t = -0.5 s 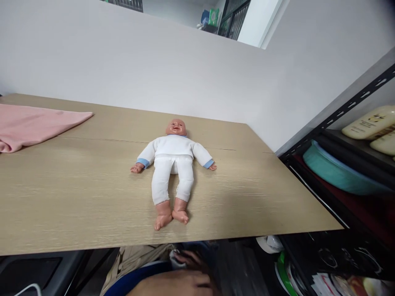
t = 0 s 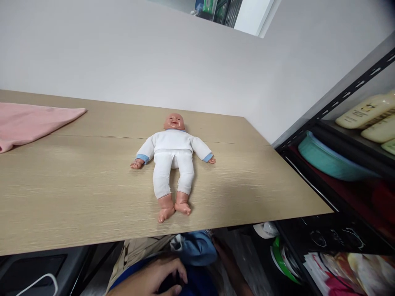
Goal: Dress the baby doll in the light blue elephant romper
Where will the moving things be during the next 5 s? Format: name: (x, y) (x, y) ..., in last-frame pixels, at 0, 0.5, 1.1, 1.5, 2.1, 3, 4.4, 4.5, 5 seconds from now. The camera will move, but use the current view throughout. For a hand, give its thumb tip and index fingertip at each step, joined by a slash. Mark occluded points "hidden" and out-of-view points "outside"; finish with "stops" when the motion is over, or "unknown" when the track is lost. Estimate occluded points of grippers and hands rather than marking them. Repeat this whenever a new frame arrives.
light blue elephant romper: (196, 248) (195, 247) (182, 284) (176, 241) (179, 220) (172, 226) (172, 220) (171, 219) (171, 208)
left hand: (183, 290)/(186, 283) (177, 292)/(182, 285) (167, 291)/(186, 229) (159, 239)/(166, 211) unknown
right hand: (214, 236)/(206, 241) (207, 228)/(204, 226) (203, 281)/(205, 283) (193, 196)/(193, 193) (187, 186)/(177, 179) (187, 249)/(162, 221) (176, 211)/(170, 203) (177, 211)/(170, 201) (174, 203)/(168, 195)

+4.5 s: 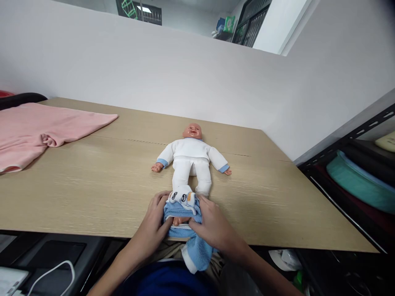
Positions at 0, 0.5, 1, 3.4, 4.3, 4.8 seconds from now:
light blue elephant romper: (186, 226) (187, 214) (189, 202) (199, 210) (199, 203) (198, 209)
left hand: (172, 213)/(177, 198) (170, 203)/(176, 192) (173, 194)/(176, 191) (187, 216)/(198, 210) (191, 205)/(195, 204) (209, 215)/(201, 209)
right hand: (192, 218)/(186, 207) (190, 210)/(185, 201) (189, 199)/(189, 190) (215, 218)/(206, 205) (202, 216)/(201, 195) (210, 216)/(213, 201)

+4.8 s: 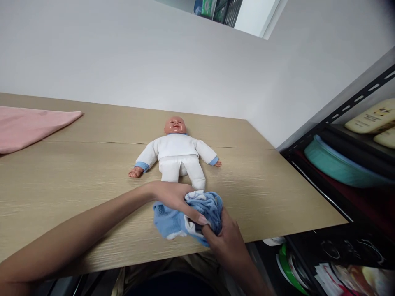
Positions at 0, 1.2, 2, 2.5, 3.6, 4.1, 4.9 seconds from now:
baby doll in white clothes: (179, 159) (179, 159) (179, 160) (179, 160) (180, 158) (180, 157) (177, 151)
light blue elephant romper: (189, 217) (187, 205) (191, 196) (182, 186) (182, 169) (181, 168) (175, 163)
left hand: (201, 226)/(192, 219) (195, 204)/(198, 191) (186, 201)/(178, 185) (167, 172)/(167, 173) (164, 155)/(163, 160) (161, 155)/(159, 158) (163, 143)/(163, 146)
right hand: (202, 222)/(204, 203) (211, 204)/(212, 197) (207, 168)/(209, 173) (198, 165)/(200, 166) (197, 154)/(198, 159) (200, 158)/(198, 161) (189, 142)/(190, 146)

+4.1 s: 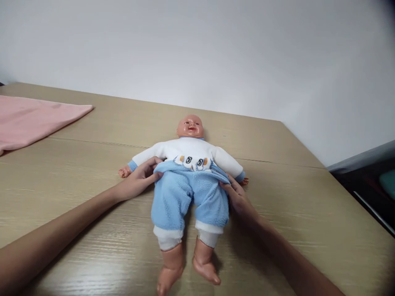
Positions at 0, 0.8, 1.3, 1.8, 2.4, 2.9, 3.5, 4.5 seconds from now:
light blue elephant romper: (191, 191) (183, 189) (182, 193) (193, 191) (189, 190) (187, 190) stops
left hand: (166, 173)/(164, 172) (168, 160)/(169, 161) (161, 163)/(161, 168) (167, 165)/(169, 164) (167, 165)/(165, 157) (164, 166)/(165, 166) (158, 153)/(154, 155) (157, 158)/(160, 156)
right hand: (219, 180)/(214, 180) (206, 161)/(206, 164) (218, 173)/(215, 178) (227, 163)/(221, 165) (218, 169)/(215, 170) (217, 169)/(217, 172) (216, 170)/(217, 172) (155, 146)/(142, 142)

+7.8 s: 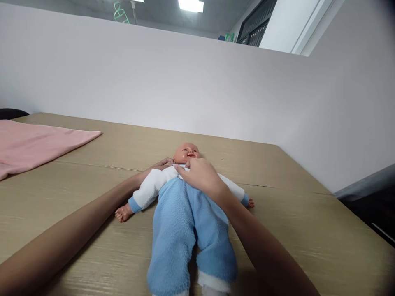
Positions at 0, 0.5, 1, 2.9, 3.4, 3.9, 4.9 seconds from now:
right hand: (175, 165)/(185, 174) (178, 173)/(194, 180) (214, 188)/(214, 183) (218, 183)/(220, 185) unknown

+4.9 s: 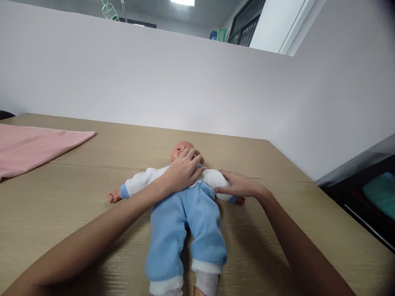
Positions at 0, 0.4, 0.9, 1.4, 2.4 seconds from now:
left hand: (204, 167)/(202, 166) (164, 182)/(163, 183) (160, 182)/(158, 188) (155, 187)/(157, 188) (217, 171)/(211, 148)

